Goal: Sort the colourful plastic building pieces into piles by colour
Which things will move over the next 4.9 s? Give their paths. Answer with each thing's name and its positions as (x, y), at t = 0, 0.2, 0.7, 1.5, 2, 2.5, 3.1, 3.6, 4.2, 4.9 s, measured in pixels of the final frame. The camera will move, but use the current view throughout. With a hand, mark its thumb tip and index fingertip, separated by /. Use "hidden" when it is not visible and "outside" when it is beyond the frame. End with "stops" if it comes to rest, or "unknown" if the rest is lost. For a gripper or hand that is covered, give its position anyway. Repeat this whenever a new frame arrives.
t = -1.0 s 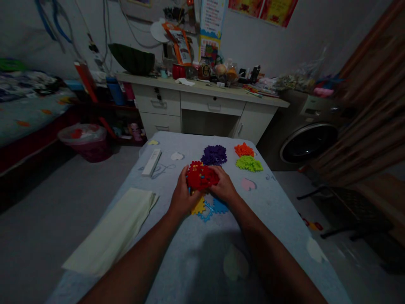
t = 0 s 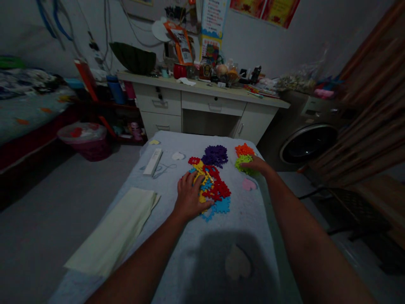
bunch of lime green building pieces: (244, 163) (243, 165) (228, 169) (209, 178) (211, 177) (212, 178) (226, 183) stops
bunch of purple building pieces: (215, 155) (215, 155) (215, 155) (215, 155) (215, 155) (215, 155) (214, 156) (212, 159) (210, 167) (210, 167)
left hand: (213, 202)/(204, 177) (212, 201)/(205, 178) (211, 199)/(204, 178) (203, 187)/(198, 176) (206, 193)/(197, 175) (200, 179)/(199, 175) (208, 189)/(200, 171) (207, 185)/(197, 164) (203, 179)/(198, 170) (203, 179)/(198, 170)
right hand: (241, 164)/(245, 157) (240, 171)/(243, 158) (226, 180)/(228, 161) (236, 168)/(243, 161) (222, 175)/(224, 165) (224, 178)/(216, 177) (207, 151)/(217, 144) (207, 161)/(208, 148) (235, 146)/(239, 142) (238, 151)/(243, 147)

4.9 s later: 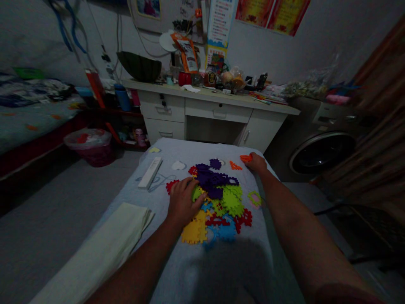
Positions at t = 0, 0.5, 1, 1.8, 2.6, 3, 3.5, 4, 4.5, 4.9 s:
bunch of purple building pieces: (213, 180) (213, 180) (213, 180) (213, 180) (201, 181) (206, 190) hidden hidden hidden hidden
bunch of orange building pieces: (246, 160) (242, 162) (222, 185) (217, 183) (200, 214) hidden hidden hidden hidden hidden
left hand: (204, 193)/(200, 183) (204, 193)/(200, 182) (208, 199)/(199, 180) (201, 190)/(199, 183) (206, 205)/(191, 176) (214, 211)/(202, 176) (194, 211)/(190, 185) (210, 240)/(200, 193) (212, 198)/(206, 170) (197, 168)/(194, 166)
right hand: (244, 161)/(250, 156) (242, 166)/(243, 162) (221, 165)/(222, 159) (224, 177)/(223, 170) unknown

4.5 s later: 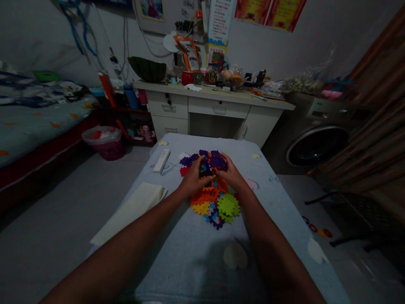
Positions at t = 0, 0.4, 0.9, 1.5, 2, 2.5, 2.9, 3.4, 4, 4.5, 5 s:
pile of mixed-colour plastic building pieces: (211, 187) (212, 187) (214, 190) (213, 193) (214, 194) (216, 194) (213, 193) (213, 196) (214, 197) (212, 195) (209, 195)
left hand: (212, 178)/(207, 156) (200, 156)/(197, 155) (209, 171)/(209, 166) (220, 157)/(215, 146) (217, 161)/(218, 156) (213, 182)/(218, 178) (199, 179)/(195, 179) (214, 192)/(206, 172) (204, 161)/(201, 157) (210, 174)/(206, 169) (212, 181)/(213, 175)
right hand: (216, 172)/(218, 154) (227, 170)/(228, 164) (226, 171)/(225, 166) (231, 167)/(228, 165) (232, 166)/(229, 165) (231, 167)/(227, 167) (232, 167)/(228, 167) (214, 173)/(212, 171) (236, 193)/(238, 176) (228, 226)/(230, 190) (225, 199)/(223, 176)

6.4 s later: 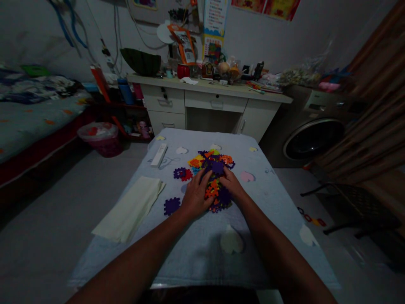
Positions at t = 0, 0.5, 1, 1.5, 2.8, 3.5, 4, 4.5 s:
left hand: (212, 196)/(212, 172) (209, 198)/(211, 176) (211, 201)/(212, 179) (210, 200)/(209, 179) (207, 201)/(204, 170) (201, 177)/(195, 161) (195, 213)/(187, 179) (202, 199)/(192, 170)

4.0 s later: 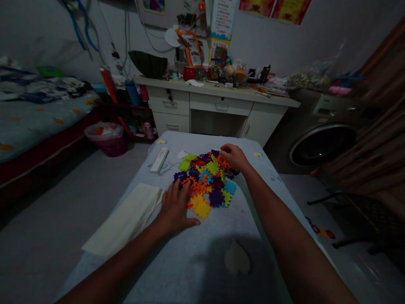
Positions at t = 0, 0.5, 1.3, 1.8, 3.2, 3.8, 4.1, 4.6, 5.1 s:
pile of mixed-colour plastic building pieces: (206, 182) (208, 182) (211, 187) (211, 189) (209, 196) (211, 189) (212, 188) (208, 190) (207, 187)
left hand: (196, 221)/(189, 183) (204, 206)/(194, 174) (200, 190)/(198, 163) (200, 156)/(192, 150) (197, 225)/(191, 181) (207, 203)/(203, 175) (208, 188)/(200, 165) (212, 237)/(207, 193) (220, 251)/(223, 213)
right hand: (219, 153)/(219, 152) (209, 156)/(213, 152) (214, 173)/(207, 163) (229, 172)/(236, 165) (233, 222)/(234, 180) (219, 198)/(220, 173) (220, 178)/(221, 166) (231, 196)/(234, 174) (227, 215)/(224, 190)

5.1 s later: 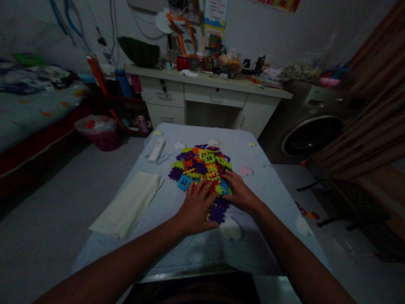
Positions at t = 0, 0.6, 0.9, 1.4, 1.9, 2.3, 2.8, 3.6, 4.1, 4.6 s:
left hand: (216, 227)/(219, 195) (202, 187)/(206, 183) (209, 219)/(204, 182) (210, 209)/(212, 184) (195, 177)/(198, 170) (200, 203)/(193, 169) (200, 171)/(193, 157) (188, 150)/(189, 149) (189, 151)/(187, 150) (191, 152)/(190, 150)
right hand: (222, 197)/(220, 176) (225, 180)/(222, 170) (218, 208)/(224, 175) (222, 189)/(217, 174) (223, 184)/(220, 172) (215, 196)/(218, 174) (217, 171)/(214, 161) (231, 148)/(228, 147) (211, 142)/(211, 143) (216, 141)/(210, 144)

